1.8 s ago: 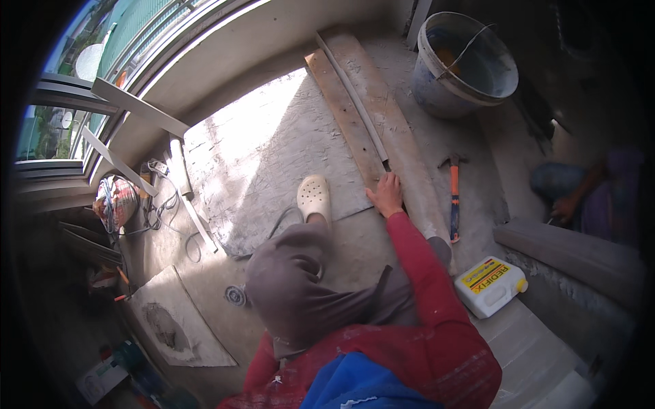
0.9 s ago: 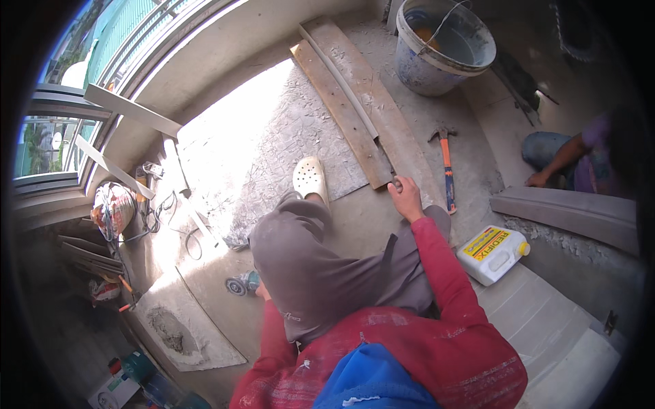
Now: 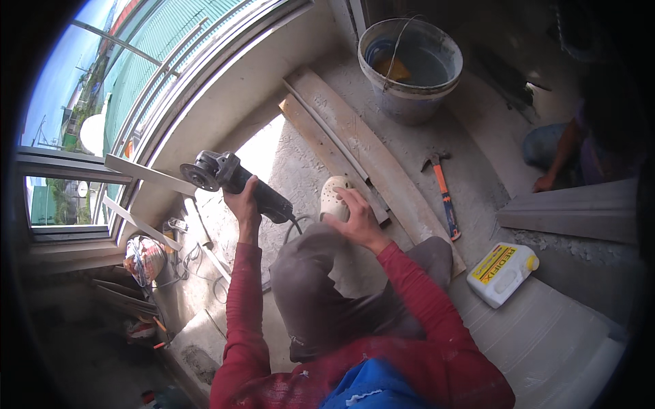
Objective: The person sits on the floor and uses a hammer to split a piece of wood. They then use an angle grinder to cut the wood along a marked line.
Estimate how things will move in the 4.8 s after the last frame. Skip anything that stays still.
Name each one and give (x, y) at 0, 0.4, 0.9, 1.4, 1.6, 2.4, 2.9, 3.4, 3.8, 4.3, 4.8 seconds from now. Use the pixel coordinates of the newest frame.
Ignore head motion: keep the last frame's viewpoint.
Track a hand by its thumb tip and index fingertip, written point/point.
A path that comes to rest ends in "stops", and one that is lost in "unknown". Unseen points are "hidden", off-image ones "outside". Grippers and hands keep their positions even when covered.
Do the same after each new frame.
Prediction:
teal and grey angle grinder: (239, 182) (296, 127) (289, 171) (305, 148) (311, 136) (308, 126) (307, 125) stops
left hand: (254, 177)/(239, 172) (313, 137)/(310, 129) (297, 173)/(305, 175) (312, 145)/(313, 147) (322, 134)/(321, 134) (314, 123)/(320, 124) (314, 122)/(320, 123) stops
right hand: (328, 220)/(336, 189) (323, 178)/(333, 136) (317, 202)/(312, 179) (330, 183)/(338, 156) (332, 174)/(344, 151) (322, 156)/(334, 142) (322, 155)/(333, 142) (321, 155)/(333, 142) (320, 154)/(333, 141) stops

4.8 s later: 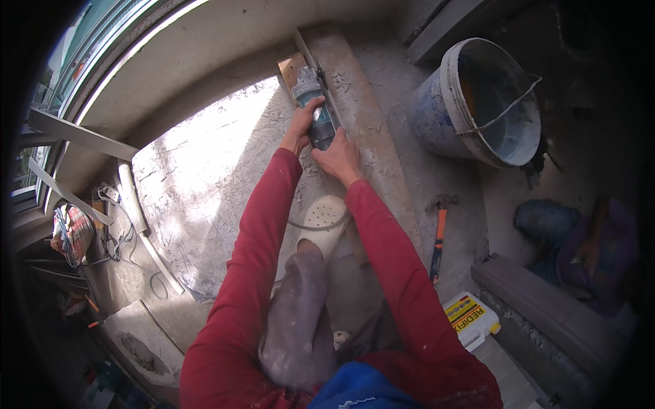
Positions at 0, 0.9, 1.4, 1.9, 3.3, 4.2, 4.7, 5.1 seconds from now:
teal and grey angle grinder: (315, 106) (316, 110) (316, 108) (317, 113) (320, 118) stops
left hand: (321, 98)/(324, 102) (322, 103)/(325, 105) (322, 100)/(325, 103) (323, 105)/(326, 107) (325, 110)/(329, 112) stops
right hand: (317, 150)/(338, 136) (318, 155)/(339, 139) (317, 152)/(338, 138) (319, 157)/(340, 142) (321, 162)/(342, 146) (321, 158)/(343, 143) (324, 163)/(345, 148) (324, 163)/(345, 148)

